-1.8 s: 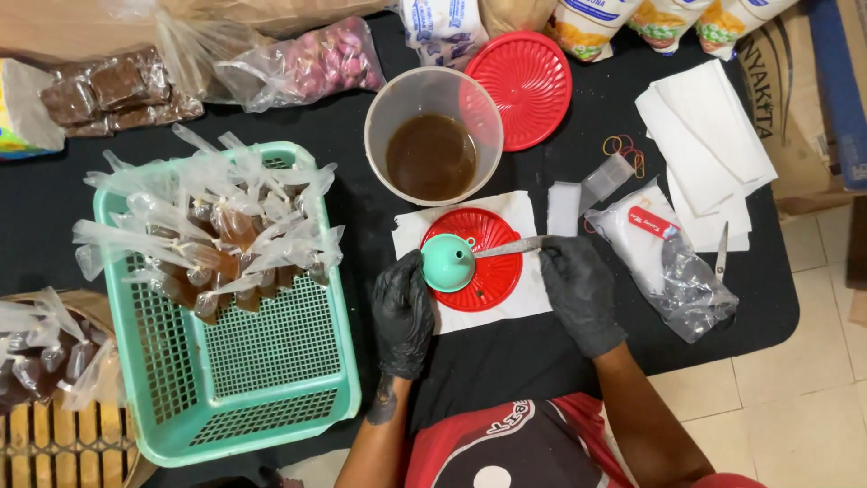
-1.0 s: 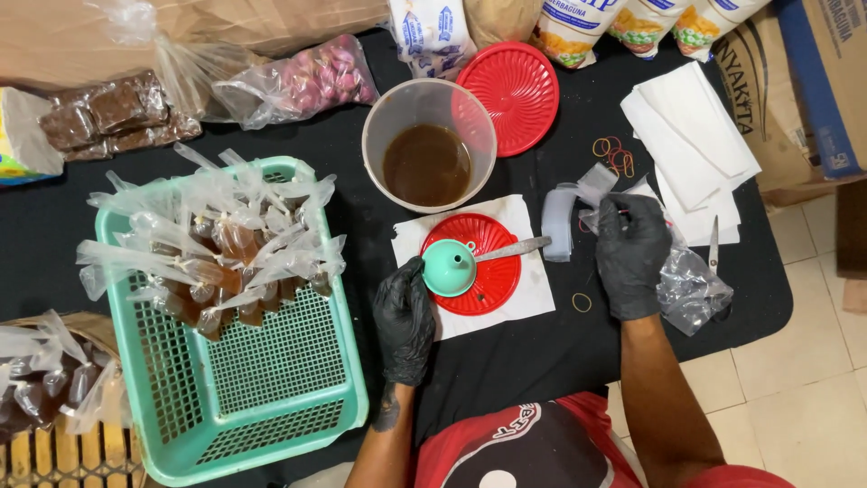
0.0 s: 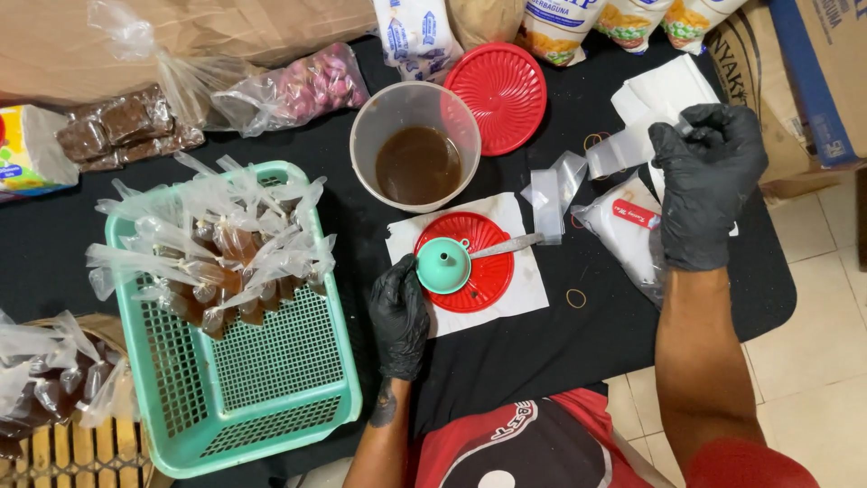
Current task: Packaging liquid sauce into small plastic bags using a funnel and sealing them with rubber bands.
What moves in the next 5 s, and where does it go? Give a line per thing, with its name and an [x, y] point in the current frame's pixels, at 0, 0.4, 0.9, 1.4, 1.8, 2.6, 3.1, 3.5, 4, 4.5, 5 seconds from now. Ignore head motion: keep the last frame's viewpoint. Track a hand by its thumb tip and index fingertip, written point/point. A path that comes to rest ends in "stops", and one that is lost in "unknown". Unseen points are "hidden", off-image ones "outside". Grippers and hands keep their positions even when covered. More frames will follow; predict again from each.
mint green funnel: [443, 264] [443, 264] [443, 264] [443, 264] [443, 264] [443, 264] [443, 264] [438, 263] [463, 256] [522, 223] [519, 212]
small clear plastic bag: [627, 146] [628, 137] [637, 159] [549, 240] [526, 248] [492, 273] [416, 301] [417, 298] [425, 281] [436, 262] [435, 265]
small clear plastic bag: [569, 179] [587, 166] [580, 158] stops
left hand: [409, 278]/[411, 262] [411, 277]/[411, 261] [409, 275]/[409, 263] [554, 244]/[543, 206] [529, 256]/[515, 250] [474, 296]/[466, 278] [420, 282]/[417, 279] [419, 280]/[408, 277] [439, 268]/[423, 264] stops
right hand: [657, 129]/[683, 123] [667, 98]/[666, 147] [700, 87]/[688, 138] [551, 222]/[572, 225] [525, 275]/[540, 224] [499, 238]/[510, 220] [488, 248]/[481, 219] [456, 293]/[446, 234] [488, 258]/[483, 220] [560, 247]/[567, 217] [557, 237]/[559, 209]

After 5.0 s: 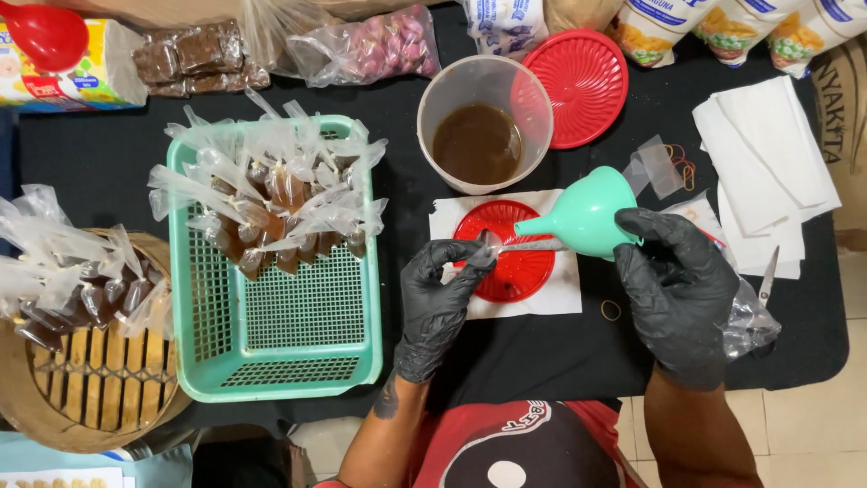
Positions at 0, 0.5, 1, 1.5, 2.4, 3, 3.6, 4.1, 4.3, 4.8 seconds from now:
mint green funnel: [591, 214] [562, 226] [535, 216] [543, 206] [492, 175] [453, 186] [443, 187] [455, 200] stops
small metal ladle: [526, 245] [526, 245] [526, 245] [526, 245] [526, 245] [526, 245] [521, 245] [509, 247] [518, 241] [514, 138]
small clear plastic bag: [484, 252] [484, 257] [494, 264] [497, 261] [503, 255] [494, 262] [459, 263] [463, 261] stops
left hand: [489, 258]/[480, 253] [495, 257]/[486, 250] [519, 260]/[507, 235] [515, 254]/[516, 233] [504, 209]/[502, 222] [483, 226]/[474, 212] [450, 223]/[441, 207] [447, 226]/[447, 211] [449, 231]/[448, 218] [446, 228]/[436, 215]
right hand: [622, 247]/[631, 218] [600, 264]/[590, 238] [567, 254]/[530, 230] [584, 243]/[545, 218] [481, 290]/[508, 243] [510, 284]/[505, 292] [562, 258]/[564, 240] [562, 244]/[562, 235] [584, 237]/[580, 233] [576, 134]/[586, 128]

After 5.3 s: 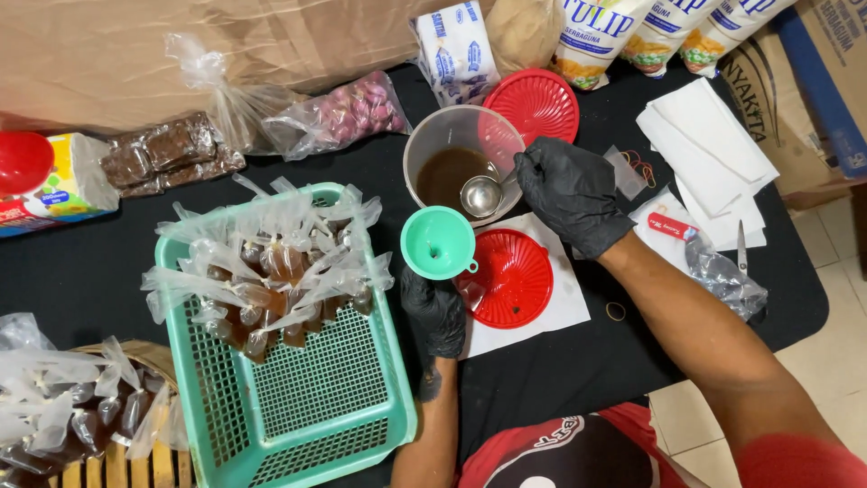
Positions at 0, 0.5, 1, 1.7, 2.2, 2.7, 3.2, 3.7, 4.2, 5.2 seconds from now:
mint green funnel: [438, 243] [436, 244] [434, 243] [450, 239] [453, 230] [455, 231] [454, 238] [467, 242] [464, 236] [478, 284]
small metal ladle: [501, 184] [498, 185] [501, 184] [512, 165] [515, 149] [478, 247] [506, 274] [517, 265] [539, 245] [573, 300]
left hand: [440, 258]/[435, 251] [437, 255]/[433, 250] [436, 257]/[432, 250] [448, 266]/[438, 256] [441, 271]/[438, 252] [444, 263]/[440, 248] [456, 264]/[440, 244] [461, 265]/[448, 244] [454, 264]/[448, 245] [469, 289]/[458, 283]
right hand: [524, 155]/[532, 169] [514, 158]/[526, 157] [519, 146]/[537, 146] [541, 110]/[553, 121] [562, 70]/[584, 107] [518, 258]/[516, 240] [584, 322]/[557, 328] [595, 325]/[580, 316] [635, 321]/[622, 294] [534, 331]/[526, 293]

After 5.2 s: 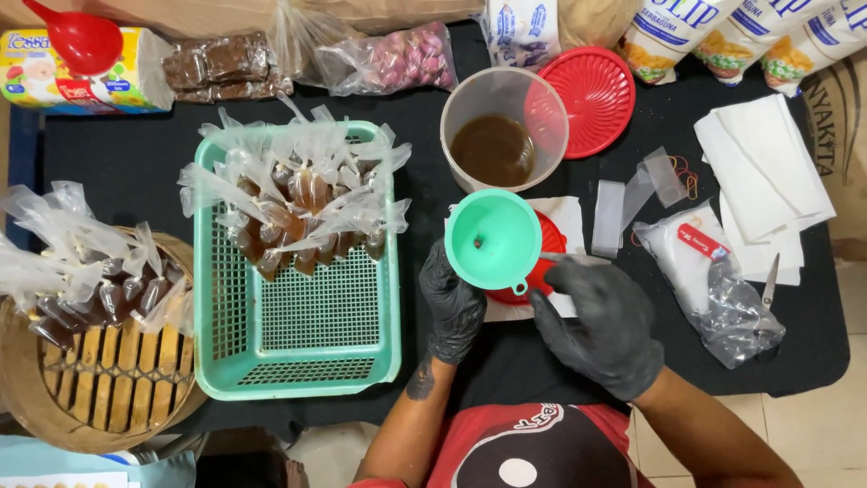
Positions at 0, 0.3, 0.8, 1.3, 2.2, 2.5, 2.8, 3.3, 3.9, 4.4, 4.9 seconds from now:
mint green funnel: [492, 239] [536, 208] [516, 249] [538, 257] stops
small clear plastic bag: hidden [501, 248] [462, 240] [508, 246] [538, 218] [527, 223] [479, 191] [541, 213] [469, 185] [481, 202] [481, 207]
left hand: [483, 249]/[473, 241] [492, 241]/[480, 228] [477, 238]/[466, 230] [518, 249]/[513, 246] [545, 227]/[546, 227] [532, 204]/[542, 212] [499, 191]/[520, 207] [552, 223]/[556, 232] [497, 179]/[517, 183] [517, 186]/[533, 203] [509, 187]/[527, 199]
right hand: [537, 302]/[538, 262] [567, 261]/[562, 235] [545, 253]/[545, 248] [542, 252]/[536, 227] [553, 187]/[559, 174] [563, 192]/[573, 156] [515, 261]/[539, 201] [554, 174]/[556, 171] [501, 256]/[519, 219] [517, 257]/[518, 224] [509, 263]/[532, 217]

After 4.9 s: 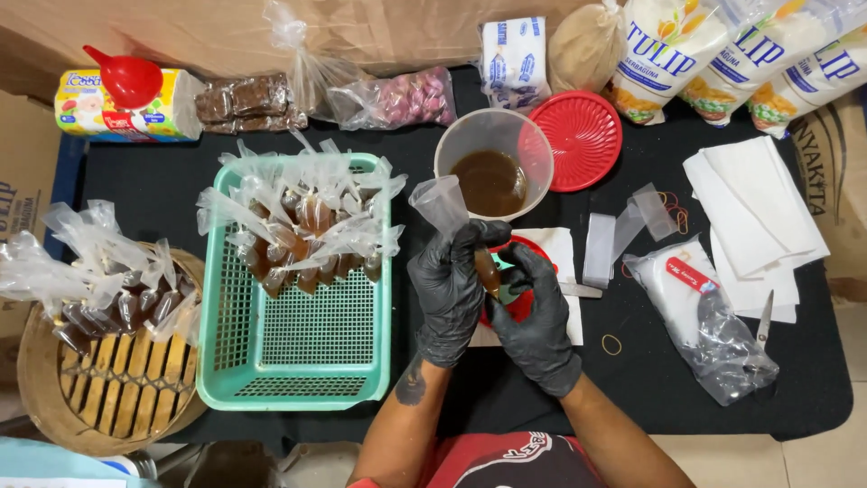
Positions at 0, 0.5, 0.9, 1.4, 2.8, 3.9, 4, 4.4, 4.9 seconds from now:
small clear plastic bag: [463, 237] [460, 225] [459, 222] [530, 227] [504, 294] [513, 259] [513, 261] [512, 266] [512, 269]
left hand: [482, 219]/[500, 231] [477, 214]/[494, 227] [475, 215]/[493, 221] [510, 260]/[509, 277] [497, 290]/[495, 287] [513, 264]/[497, 250] [513, 263]/[497, 250] [516, 268]/[503, 254] [512, 272]/[505, 260]
right hand: [494, 291]/[516, 248] [489, 287]/[518, 249] [491, 282]/[516, 251] [519, 301]/[502, 264] [507, 280]/[507, 270] [520, 273]/[524, 254] [519, 276]/[520, 256] stops

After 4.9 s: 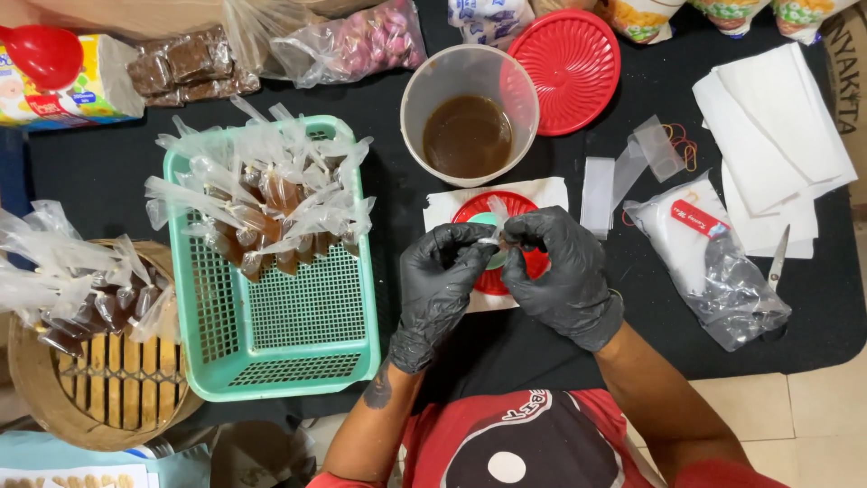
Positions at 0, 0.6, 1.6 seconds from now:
small clear plastic bag: [497, 236] [500, 254] [484, 226]
left hand: [497, 239]/[488, 227] [503, 255]/[496, 242] [477, 240]/[471, 234]
right hand: [513, 244]/[507, 225] [513, 251]/[507, 238] [497, 247]/[495, 239]

